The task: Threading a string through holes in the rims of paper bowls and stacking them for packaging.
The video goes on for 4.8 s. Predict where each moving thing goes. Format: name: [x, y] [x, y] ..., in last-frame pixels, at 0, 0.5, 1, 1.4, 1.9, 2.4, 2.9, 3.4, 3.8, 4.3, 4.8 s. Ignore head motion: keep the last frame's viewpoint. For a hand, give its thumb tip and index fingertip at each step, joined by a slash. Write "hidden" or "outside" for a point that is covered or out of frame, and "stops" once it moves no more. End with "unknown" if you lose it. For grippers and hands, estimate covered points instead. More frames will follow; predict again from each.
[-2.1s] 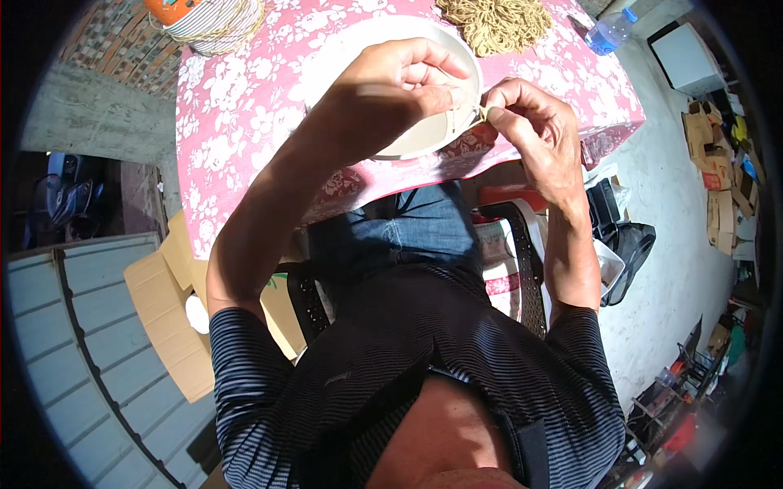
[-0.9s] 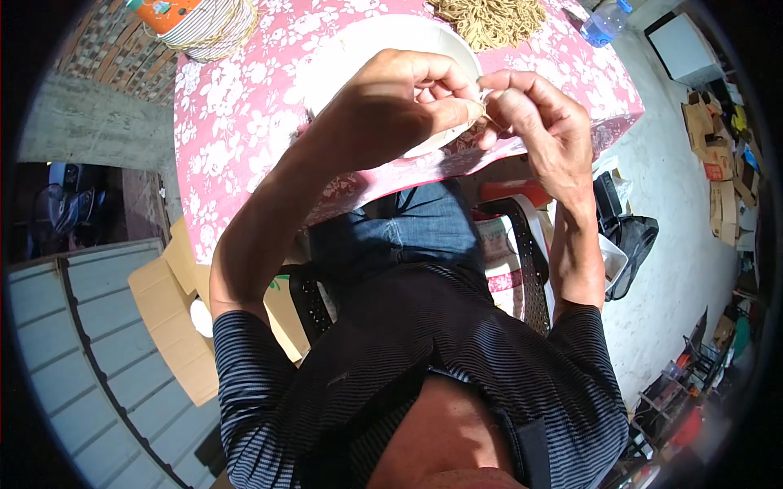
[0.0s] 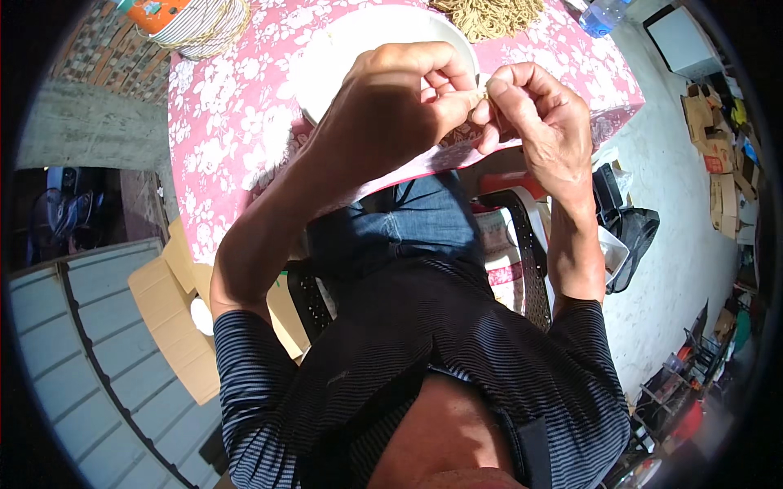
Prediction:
tan twine string: [483, 97] [480, 99] [480, 97] [480, 100] [477, 100] [486, 107] [478, 113] stops
left hand: [474, 105]/[462, 98] [469, 104]/[462, 100] [468, 108]/[465, 110] [463, 99]/[457, 101] [465, 92]/[460, 85] [480, 107]/[473, 100] [468, 105]/[466, 103] [471, 105]/[469, 102] [465, 104]/[467, 89] [462, 105]/[469, 89] [476, 111]/[470, 101]
right hand: [497, 82]/[483, 92] [496, 88]/[481, 93] [489, 95]/[477, 98] [502, 89]/[487, 91] [489, 96]/[470, 100] [501, 102]/[486, 87] [490, 111]/[475, 104] [487, 107]/[475, 110] [498, 107]/[485, 112] [484, 123]/[481, 93] [491, 115]/[482, 109]

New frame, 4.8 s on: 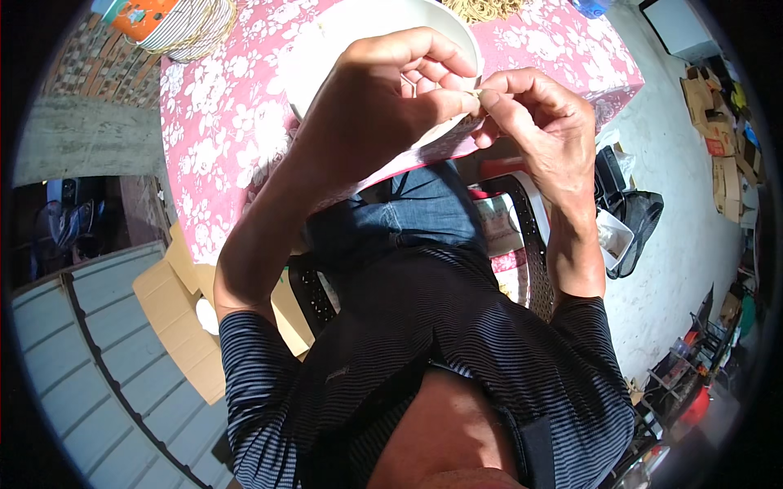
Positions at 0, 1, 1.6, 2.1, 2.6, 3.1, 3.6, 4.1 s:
orange printed paper bowl: [382, 68] [382, 68] [382, 68] [382, 68] [382, 68] [371, 66] [411, 81] [413, 84]
tan twine string: [476, 95] [493, 99] [494, 102] [462, 104] [438, 90] [427, 79] [437, 23] [453, 26]
left hand: [469, 93]/[463, 83] [475, 107]/[471, 101] [487, 118]/[481, 112] [451, 103]/[447, 100] [411, 67]/[417, 66] [385, 28]/[392, 29] [421, 36]/[411, 20] [437, 31]/[427, 21]
right hand: [486, 97]/[476, 92] [516, 87]/[493, 91] [515, 97]/[492, 100] [484, 99]/[472, 65] [471, 99]/[467, 77] [466, 153]/[459, 113] [428, 60]/[444, 53] [440, 76]/[449, 63]

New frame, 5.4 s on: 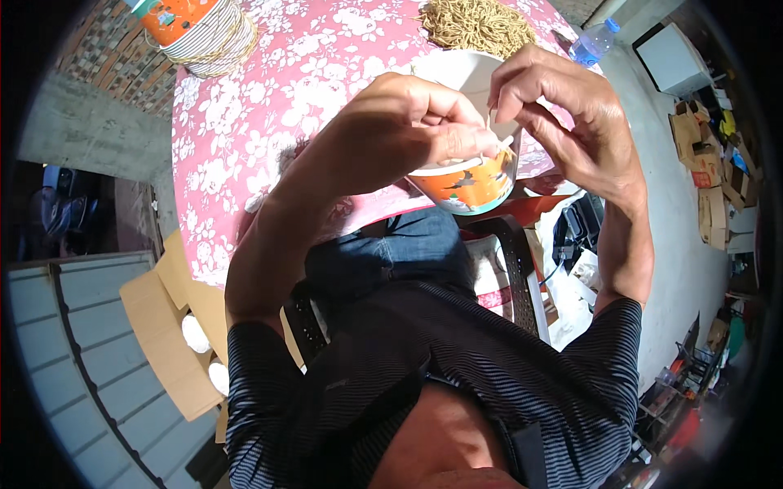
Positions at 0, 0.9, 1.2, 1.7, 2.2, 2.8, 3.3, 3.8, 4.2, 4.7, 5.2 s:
orange printed paper bowl: [465, 144] [451, 149] [465, 157] [442, 137] [341, 110] [379, 322] [401, 333] [403, 321] stops
tan twine string: [492, 125] [460, 115] [471, 133] [459, 48] [384, 80] [411, 351] [403, 310] [403, 296] stops
left hand: [479, 140]/[474, 148] [451, 92]/[449, 80] [460, 122]/[462, 99] [433, 56]/[438, 25] [346, 137]/[345, 127] [403, 360]/[399, 353] [392, 317]/[392, 302] [399, 301]/[402, 282] [397, 301]/[398, 281] [396, 297]/[395, 287] [396, 300]/[394, 293]
right hand: [512, 114]/[511, 108] [490, 135]/[497, 122] [491, 119]/[491, 113] [466, 33]/[472, 30] [395, 102]/[400, 97] [419, 353]/[422, 351] [420, 322]/[421, 316] [410, 296]/[409, 290] [410, 292]/[404, 284] [406, 301]/[403, 289] [408, 304]/[406, 295]

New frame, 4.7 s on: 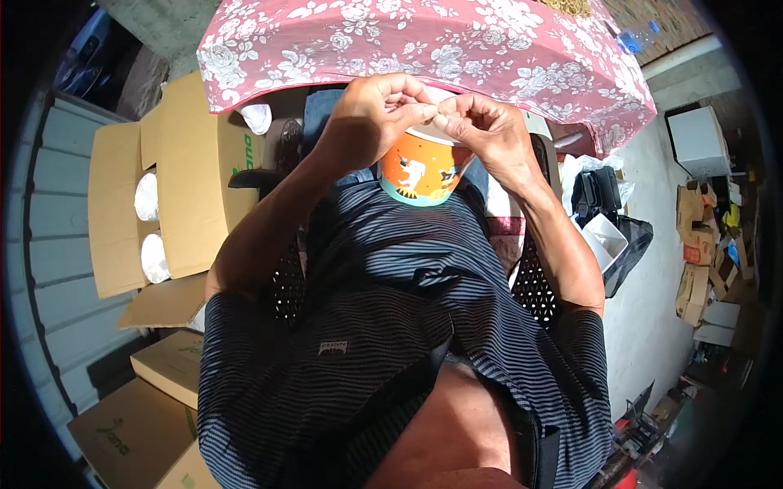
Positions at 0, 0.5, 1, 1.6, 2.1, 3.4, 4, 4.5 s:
left hand: [429, 112]/[427, 109] [428, 115]/[426, 112] [433, 117]/[423, 106] [432, 117]/[432, 106] [425, 110]/[428, 100] [426, 112]/[429, 117] [414, 105]/[419, 99] [415, 112]/[426, 98]
right hand: [441, 119]/[436, 116] [441, 124]/[437, 124] [442, 122]/[442, 127] [447, 127]/[448, 125] [443, 126]/[448, 126] [437, 127]/[447, 116] [451, 126]/[455, 127] [461, 129]/[463, 126]

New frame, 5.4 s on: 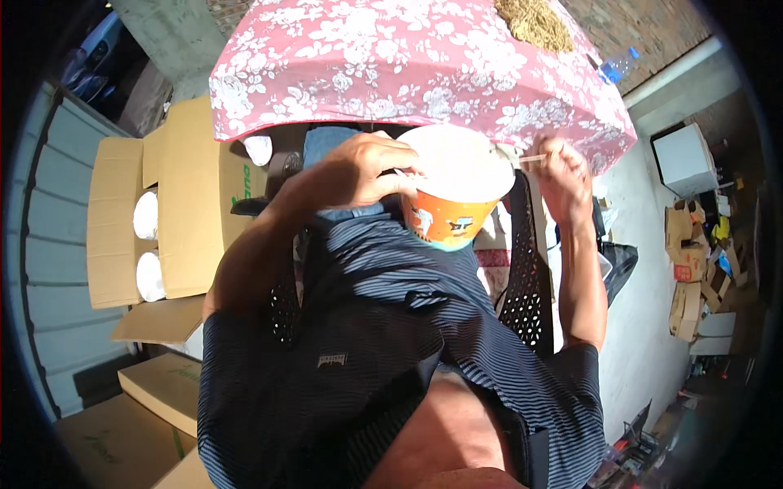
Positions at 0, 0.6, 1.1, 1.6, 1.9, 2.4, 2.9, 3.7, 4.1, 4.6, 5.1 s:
orange printed paper bowl: [450, 188] [382, 71] outside outside outside outside stops
tan twine string: [524, 159] [386, 23] outside outside outside hidden hidden hidden hidden hidden hidden
left hand: [416, 184]/[421, 171] [353, 15]/[355, 5] [317, 47]/[310, 38] [329, 44]/[328, 36] [331, 43]/[331, 35] [397, 1]/outside outside outside outside outside [435, 9]/outside
right hand: [544, 164]/[539, 169] [423, 126]/[439, 74] unknown

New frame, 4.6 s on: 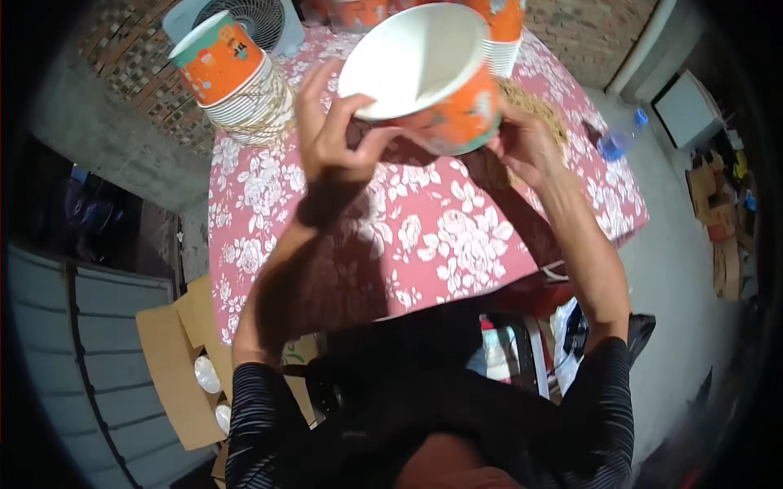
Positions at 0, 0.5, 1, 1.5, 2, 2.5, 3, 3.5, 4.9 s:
orange printed paper bowl: [423, 81] [374, 191] [375, 195] [375, 195] [375, 195] [375, 195] [371, 188] [374, 272] [388, 386]
tan twine string: hidden hidden hidden [515, 202] [515, 202] [508, 202] [509, 193] [519, 191] [429, 404]
left hand: [391, 125]/[364, 99] [383, 263]/[388, 245] [391, 264]/[377, 237] [452, 331]/[457, 312] [451, 308]/[455, 292] [407, 314]/[409, 304] [428, 254]/[423, 219] [371, 314]/[369, 300] [368, 403]/[370, 386]
right hand: [494, 100]/[479, 104] [511, 218]/[512, 213] [540, 170]/[551, 174] [528, 252]/[534, 256] [508, 272]/[508, 267] [518, 197]/[521, 193] [519, 204]/[522, 193] [524, 197]/[528, 193] [434, 393]/[429, 385]

